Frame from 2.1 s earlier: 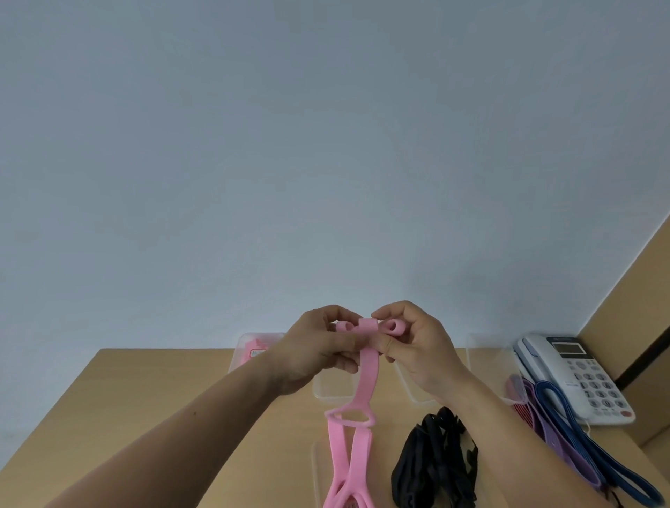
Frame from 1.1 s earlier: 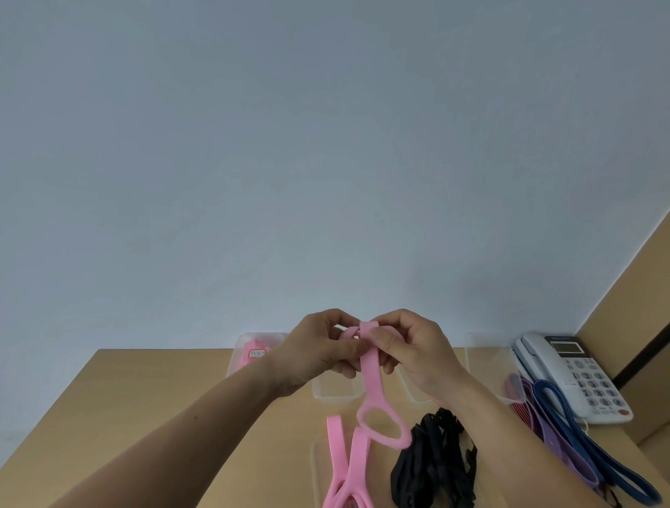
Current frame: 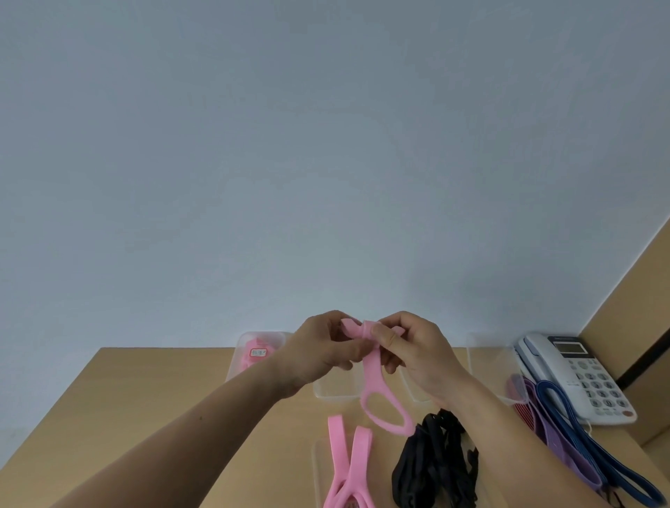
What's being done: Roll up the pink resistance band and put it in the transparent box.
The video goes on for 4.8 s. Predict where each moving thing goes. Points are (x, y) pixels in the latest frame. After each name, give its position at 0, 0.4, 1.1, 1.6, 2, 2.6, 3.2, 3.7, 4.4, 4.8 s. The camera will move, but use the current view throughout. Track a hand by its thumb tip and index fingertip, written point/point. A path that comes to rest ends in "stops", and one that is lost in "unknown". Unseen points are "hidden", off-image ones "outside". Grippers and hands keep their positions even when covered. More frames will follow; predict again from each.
pink resistance band: (372, 362) (366, 362) (369, 349) (370, 344) (368, 344) (369, 338) (374, 338) (383, 341) (355, 367) (335, 353)
left hand: (371, 347)/(365, 336) (363, 338)/(362, 338) (365, 353)/(361, 320) (363, 333)/(365, 343) (361, 358)/(365, 330) (356, 353)/(363, 340) (377, 348)/(368, 334) (381, 342)/(376, 348) (350, 354)/(347, 367) (312, 358)/(313, 362)
right hand: (372, 327)/(372, 334) (365, 348)/(367, 326) (368, 333)/(370, 331) (367, 353)/(372, 328) (371, 330)/(370, 325) (366, 348)/(369, 326) (375, 342)/(375, 329) (382, 344)/(389, 333) (353, 375)/(353, 357) (339, 359)/(338, 348)

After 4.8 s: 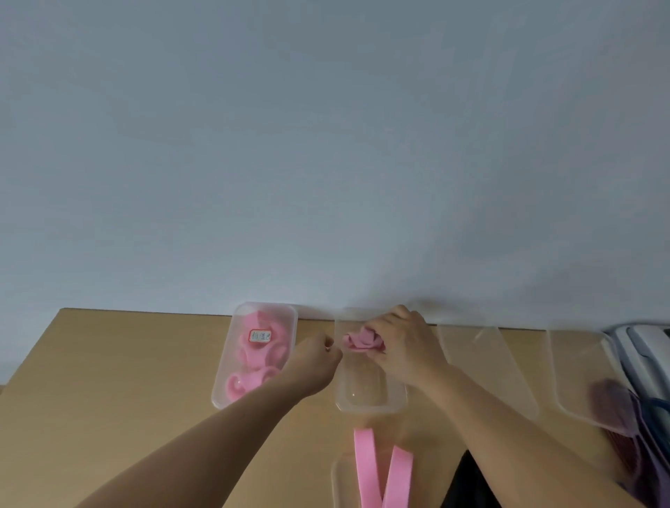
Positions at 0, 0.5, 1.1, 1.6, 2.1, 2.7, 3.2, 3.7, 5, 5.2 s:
pink resistance band: (398, 480) (398, 480) (398, 480) (398, 480) (398, 480) (398, 480) outside (394, 455) (432, 494) (433, 503)
left hand: (332, 349)/(333, 353) (336, 360)/(336, 350) (344, 354)/(338, 336) (357, 354)/(355, 342) (359, 360)/(364, 336) (368, 480)/(373, 455) (345, 500)/(379, 466) (407, 456)/(414, 448) outside/(462, 484) (463, 477)/(476, 497)
right hand: (369, 353)/(369, 338) (372, 347)/(371, 342) (375, 360)/(377, 349) (381, 353)/(376, 346) (397, 363)/(388, 348) outside outside (476, 429)/(450, 454) (461, 483)/outside (467, 496)/outside

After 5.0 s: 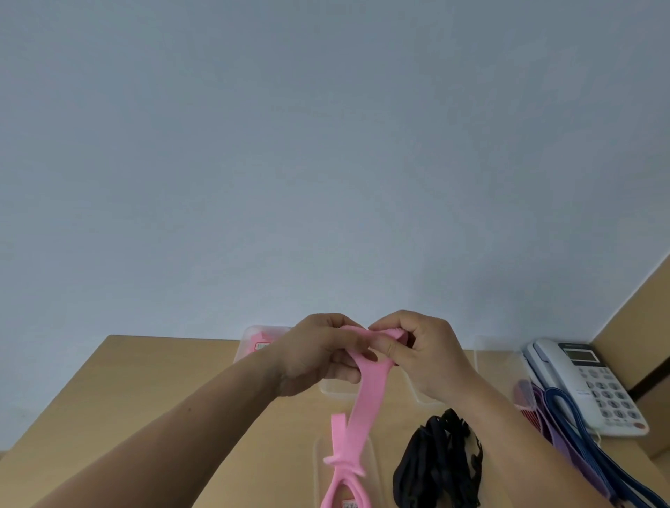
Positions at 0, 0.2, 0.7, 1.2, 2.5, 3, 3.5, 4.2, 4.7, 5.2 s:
pink resistance band: (370, 393) (371, 401) (368, 366) (362, 364) (369, 372) (365, 365) (371, 365) (371, 367) (374, 367) (373, 359)
left hand: (368, 351)/(370, 345) (368, 335)/(376, 351) (372, 337)/(371, 324) (364, 326)/(358, 325) (362, 348)/(369, 329) (365, 340)/(366, 326) (369, 342)/(361, 329) (371, 338)/(367, 329) (369, 339)/(369, 322) (371, 326)/(366, 325)
right hand: (366, 338)/(367, 334) (371, 347)/(367, 341) (385, 330)/(380, 325) (374, 326)/(377, 315) (373, 335)/(372, 321) (375, 344)/(376, 316) (376, 334)/(378, 321) (372, 342)/(376, 323) (370, 323)/(375, 329) (372, 336)/(378, 316)

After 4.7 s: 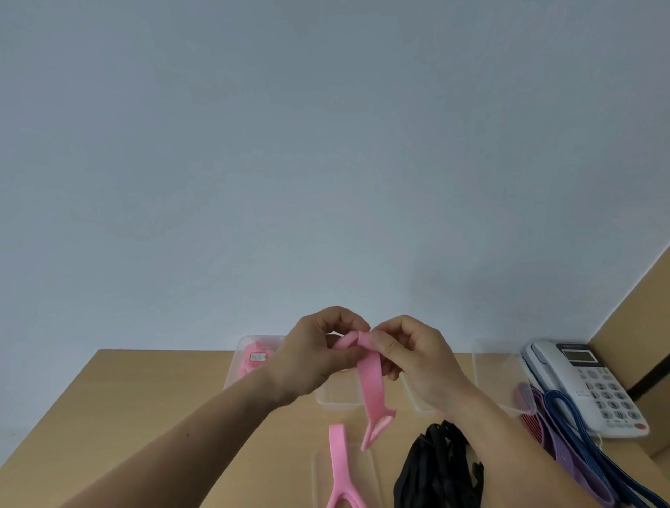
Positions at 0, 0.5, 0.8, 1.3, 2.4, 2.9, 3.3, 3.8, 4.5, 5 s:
pink resistance band: (371, 377) (369, 369) (369, 374) (376, 370) (371, 366) (376, 363) (375, 371) (380, 365) (372, 361) (373, 359)
left hand: (365, 351)/(364, 334) (366, 339)/(361, 336) (364, 350)/(361, 332) (374, 357)/(363, 343) (370, 353)/(367, 331) (370, 361)/(367, 350) (369, 348)/(367, 345) (375, 363)/(371, 330) (373, 357)/(368, 351) (375, 373)/(378, 340)
right hand: (365, 335)/(370, 340) (367, 348)/(373, 327) (373, 345)/(370, 327) (368, 340)/(375, 346) (377, 330)/(374, 346) (372, 342)/(378, 338) (375, 362)/(379, 336) (382, 339)/(382, 354) (366, 368)/(371, 342) (381, 344)/(377, 363)

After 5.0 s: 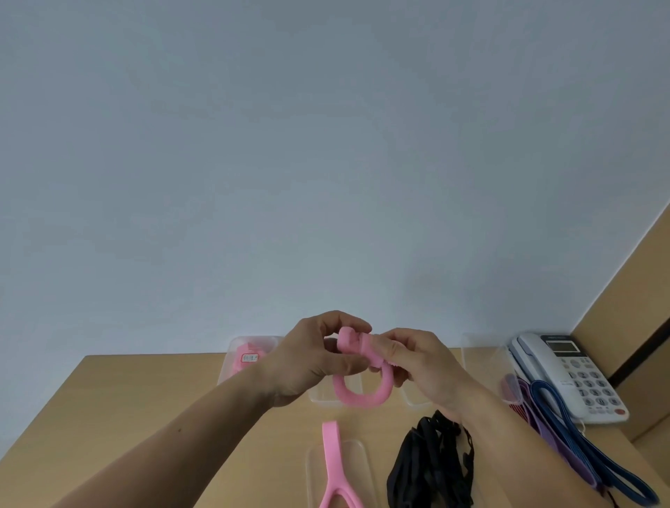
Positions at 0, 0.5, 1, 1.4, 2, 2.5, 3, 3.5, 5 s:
pink resistance band: (363, 354) (373, 349) (370, 355) (373, 348) (372, 334) (368, 345) (371, 339) (364, 339) (330, 371)
left hand: (365, 368)/(368, 335) (359, 352)/(365, 345) (364, 359)/(360, 345) (360, 364)/(364, 350) (364, 332)/(348, 329) (351, 347)/(348, 335) (369, 333)/(368, 336) (356, 326)/(361, 336) (319, 367)/(321, 348)
right hand: (371, 338)/(367, 358) (360, 354)/(368, 336) (365, 357)/(369, 341) (367, 340)/(368, 338) (375, 314)/(375, 321) (369, 326)/(370, 330) (372, 335)/(379, 323) (363, 335)/(393, 338) (344, 368)/(344, 364)

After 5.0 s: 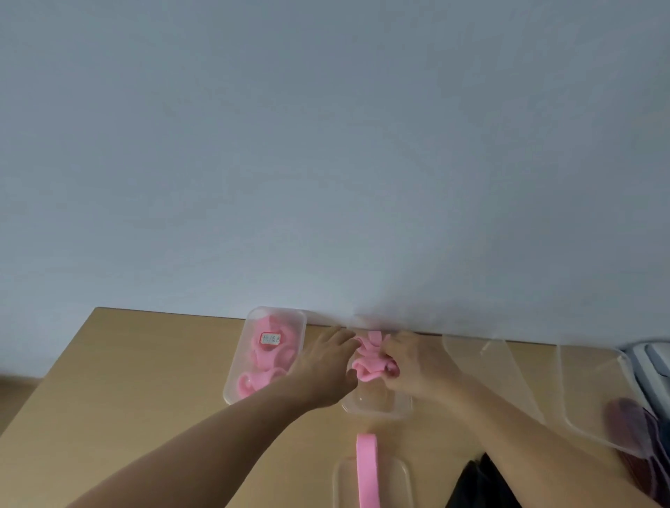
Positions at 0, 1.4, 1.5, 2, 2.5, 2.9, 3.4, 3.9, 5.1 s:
pink resistance band: (367, 473) (367, 473) (367, 473) (367, 473) (367, 473) (367, 473) (367, 473) outside outside
left hand: (357, 364)/(360, 336) (349, 375)/(348, 375) (361, 377)/(353, 367) (363, 359)/(364, 354) (363, 358)/(368, 339) (343, 390)/(361, 366) (340, 489)/(357, 464) outside/(378, 487) (520, 501)/(500, 507)
right hand: (390, 370)/(390, 363) (392, 369)/(393, 363) (390, 367)/(392, 361) (383, 366)/(391, 361) (392, 363)/(390, 348) (388, 417)/(386, 392) outside outside outside

